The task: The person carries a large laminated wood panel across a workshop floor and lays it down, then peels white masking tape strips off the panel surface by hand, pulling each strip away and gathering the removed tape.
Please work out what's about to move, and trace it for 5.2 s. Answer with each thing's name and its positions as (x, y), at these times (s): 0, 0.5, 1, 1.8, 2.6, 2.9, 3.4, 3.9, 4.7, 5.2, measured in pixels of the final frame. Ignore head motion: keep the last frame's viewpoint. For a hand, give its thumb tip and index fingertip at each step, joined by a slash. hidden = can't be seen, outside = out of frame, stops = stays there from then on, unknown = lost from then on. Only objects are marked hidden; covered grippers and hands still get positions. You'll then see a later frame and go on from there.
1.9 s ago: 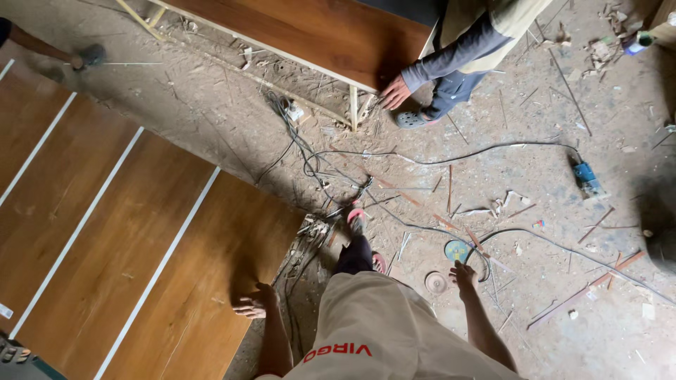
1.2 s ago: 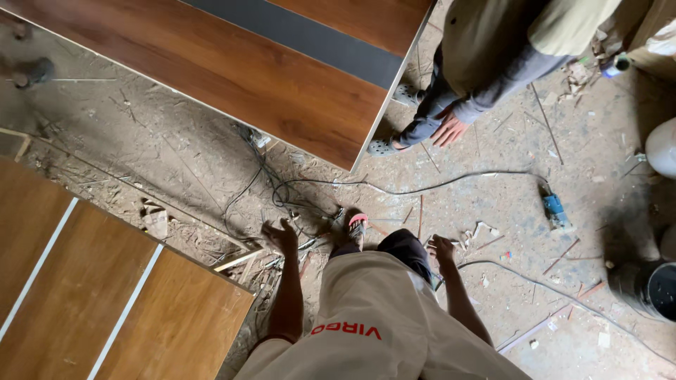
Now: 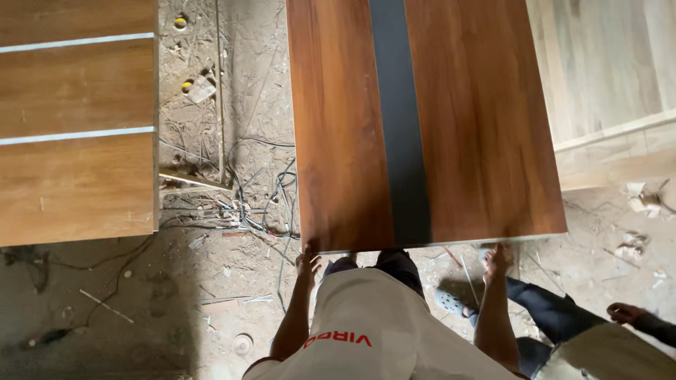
large laminated wood panel with a dark stripe on one face: (417, 118) (430, 95) (399, 102) (231, 108) (231, 111) (265, 136) (478, 220) (506, 101) (534, 63) (402, 94)
left hand: (307, 235)/(312, 242) (313, 220)/(327, 218) (274, 225)/(292, 217) (86, 259)/(99, 256) (23, 295)/(4, 285) (111, 270)/(84, 269) (480, 265)/(396, 192) (381, 179)/(382, 181) (377, 198)/(385, 203) (274, 206)/(286, 195)
right hand: (504, 231)/(496, 229) (578, 200)/(556, 195) (544, 207)/(525, 208) (389, 215)/(376, 216) (400, 198)/(375, 205) (401, 196)/(373, 212) (460, 156)/(447, 139) (568, 174)/(656, 131) outside (495, 181)/(479, 180)

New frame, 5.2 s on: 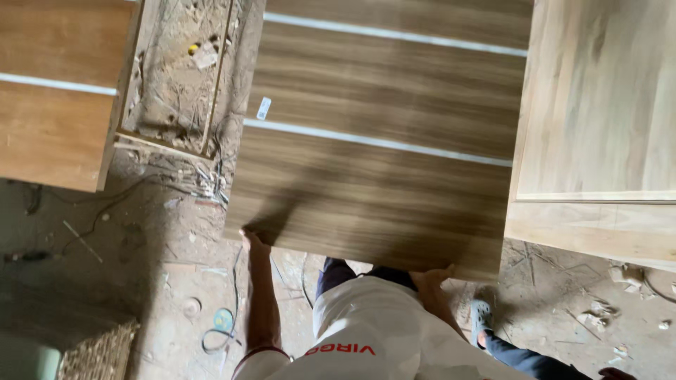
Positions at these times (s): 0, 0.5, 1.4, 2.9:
large laminated wood panel with a dark stripe on one face: (380, 132) (375, 136) (434, 73) (434, 73)
left hand: (228, 215)/(248, 203) (238, 224)/(256, 223) (239, 280)/(245, 286) outside
right hand: (451, 239)/(441, 231) (454, 256)/(440, 241) (425, 192)/(424, 183) (175, 76)/(189, 63)

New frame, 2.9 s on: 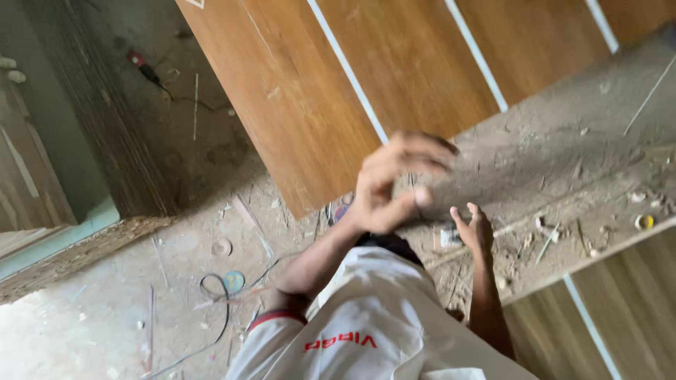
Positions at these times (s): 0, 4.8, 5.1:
white masking tape strip: (346, 69) hidden (365, 65)
left hand: (412, 192)/(427, 175) (298, 55)/(274, 59) (297, 54)/(274, 58)

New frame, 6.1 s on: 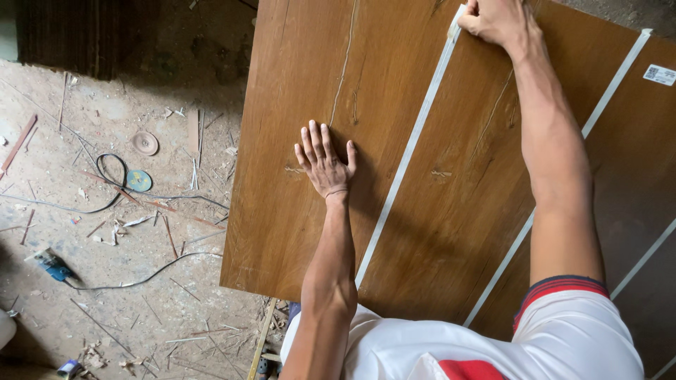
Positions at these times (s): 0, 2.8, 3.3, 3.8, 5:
left hand: (349, 141)/(321, 123) (347, 139)/(320, 123) (344, 139)/(317, 123) (347, 141)/(332, 120) (440, 51)/(451, 37)

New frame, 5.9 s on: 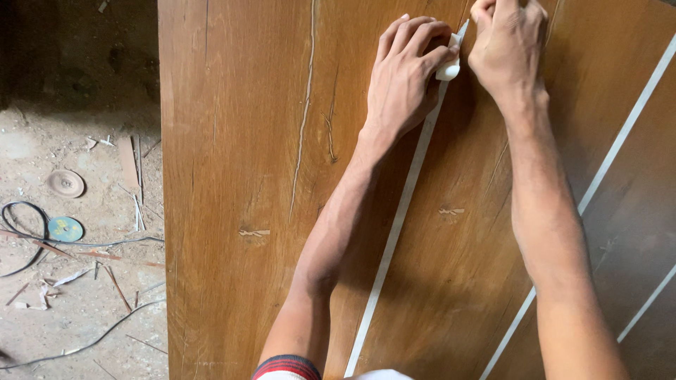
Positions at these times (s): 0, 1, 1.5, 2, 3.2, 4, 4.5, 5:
white masking tape strip: (408, 192) (407, 194) (408, 195) (408, 193) (378, 214) (380, 228) (393, 223) (395, 224)
left hand: (440, 68)/(454, 50) (440, 69)/(453, 51) (438, 71)/(452, 51) (440, 71)/(455, 46) (411, 79)/(402, 70) (367, 86)/(373, 81) (418, 100)/(428, 73) (422, 110)/(430, 89)
right hand: (477, 18)/(477, 9) (469, 24)/(471, 18) (479, 25)/(476, 22) (474, 34)/(477, 21) (438, 75)/(445, 80) unknown

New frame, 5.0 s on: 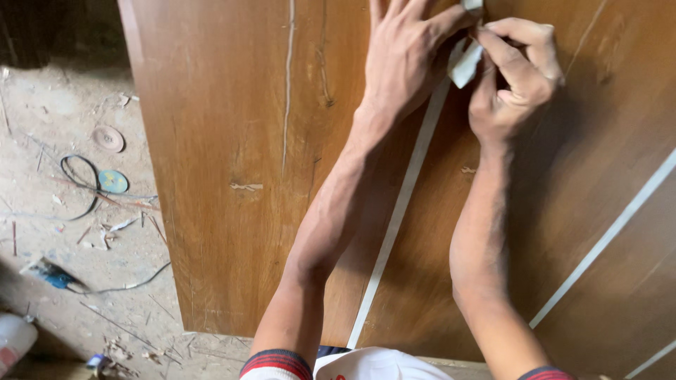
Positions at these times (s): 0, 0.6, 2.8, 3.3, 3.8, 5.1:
white masking tape strip: (412, 177) (419, 177) (422, 158) (420, 164) (410, 180) (411, 191)
left hand: (455, 33)/(468, 1) (494, 51)/(505, 13) unknown
right hand: (482, 44)/(480, 28) (495, 18)/outside (488, 11)/outside (488, 17)/(490, 7) (469, 43)/(473, 29) (477, 44)/(480, 29)

